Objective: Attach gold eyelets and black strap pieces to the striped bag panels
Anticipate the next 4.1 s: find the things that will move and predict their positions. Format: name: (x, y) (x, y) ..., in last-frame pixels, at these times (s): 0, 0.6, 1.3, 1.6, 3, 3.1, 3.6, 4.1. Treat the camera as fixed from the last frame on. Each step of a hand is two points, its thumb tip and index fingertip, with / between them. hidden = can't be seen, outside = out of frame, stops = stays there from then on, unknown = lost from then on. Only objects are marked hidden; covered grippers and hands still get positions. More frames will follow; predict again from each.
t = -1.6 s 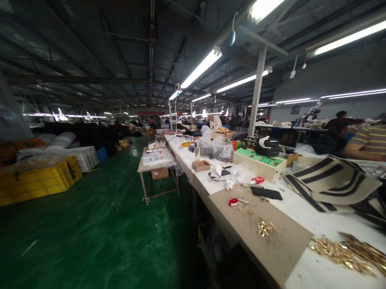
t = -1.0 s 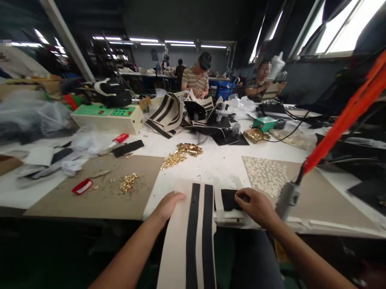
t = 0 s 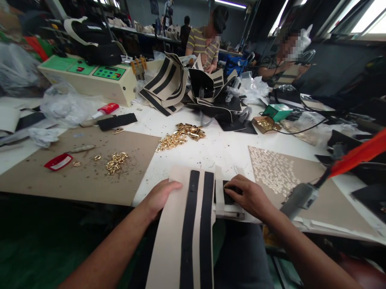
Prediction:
beige and black striped bag panel: (184, 229) (184, 230) (186, 223) (185, 221) (196, 266) (198, 272) (245, 264) (245, 248)
left hand: (184, 185)/(186, 186) (185, 186)/(186, 186) (186, 184)/(186, 185) (186, 184)/(186, 185) (186, 209)/(191, 208) (194, 214)/(197, 211) (237, 218)/(234, 209) (232, 224)/(239, 220)
right hand: (228, 190)/(225, 190) (230, 191)/(225, 187) (230, 191)/(225, 189) (229, 189)/(227, 190) (239, 195)/(231, 187) (248, 197)/(239, 186) (250, 219)/(240, 212) (243, 219)/(238, 219)

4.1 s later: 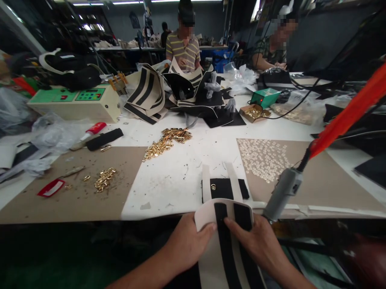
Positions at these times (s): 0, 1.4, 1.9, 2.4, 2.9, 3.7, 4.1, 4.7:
beige and black striped bag panel: (229, 249) (226, 230) (225, 233) (224, 223) (217, 231) (214, 217) stops
left hand: (214, 225)/(223, 220) (213, 216)/(217, 219) (213, 220)/(217, 217) (210, 192)/(213, 189) (208, 217)/(213, 219) (205, 212)/(203, 220) (205, 211)/(203, 219) (203, 215)/(203, 222)
right hand: (226, 219)/(225, 219) (223, 207)/(223, 214) (222, 211)/(220, 215) (220, 187)/(223, 193) (222, 211)/(226, 222) (221, 206)/(218, 206) stops

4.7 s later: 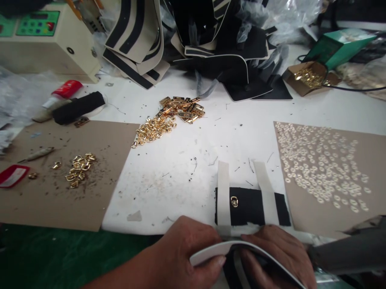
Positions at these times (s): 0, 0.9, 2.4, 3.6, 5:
beige and black striped bag panel: (236, 268) outside (242, 283) (239, 266) (232, 259)
left hand: (218, 258)/(218, 269) (211, 271)/(200, 278) (226, 205)/(226, 203) (235, 207)/(239, 198) (235, 206)/(239, 197)
right hand: (248, 248)/(243, 244) (239, 245)/(248, 255) (245, 204)/(252, 207) (353, 286)/(345, 259) (366, 218)/(348, 211)

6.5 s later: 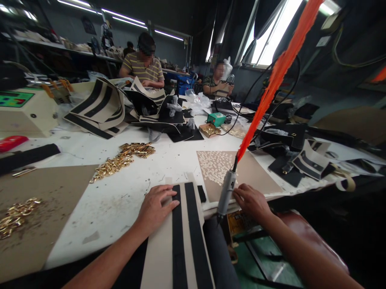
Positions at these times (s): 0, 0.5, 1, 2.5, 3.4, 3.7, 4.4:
beige and black striped bag panel: (178, 239) (178, 244) (178, 250) (175, 247) (177, 250) stops
right hand: (236, 194)/(234, 195) (240, 206)/(236, 203) (244, 214)/(237, 209) (174, 198)/(177, 203) (176, 199)/(179, 202) (175, 197)/(177, 200) (212, 193)/(217, 196)

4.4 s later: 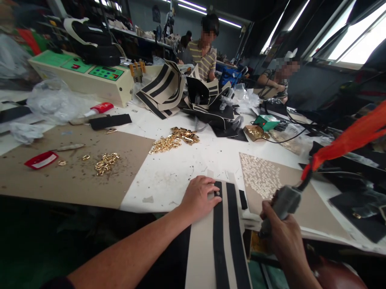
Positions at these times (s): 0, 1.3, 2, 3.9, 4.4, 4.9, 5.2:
beige and black striped bag panel: (218, 239) (216, 231) (215, 226) hidden hidden (151, 211) (176, 196)
gold eyelet with ring: hidden hidden hidden hidden hidden (161, 261) (177, 228)
grey electric screwdriver: (281, 209) (251, 169) (237, 170) hidden hidden (306, 225) (306, 225)
right hand: (264, 200)/(264, 206) (220, 174)/(224, 182) (215, 174)/(220, 183) (98, 180)/(98, 177) (97, 178)/(97, 177) (216, 180)/(214, 181) (220, 194)/(218, 192)

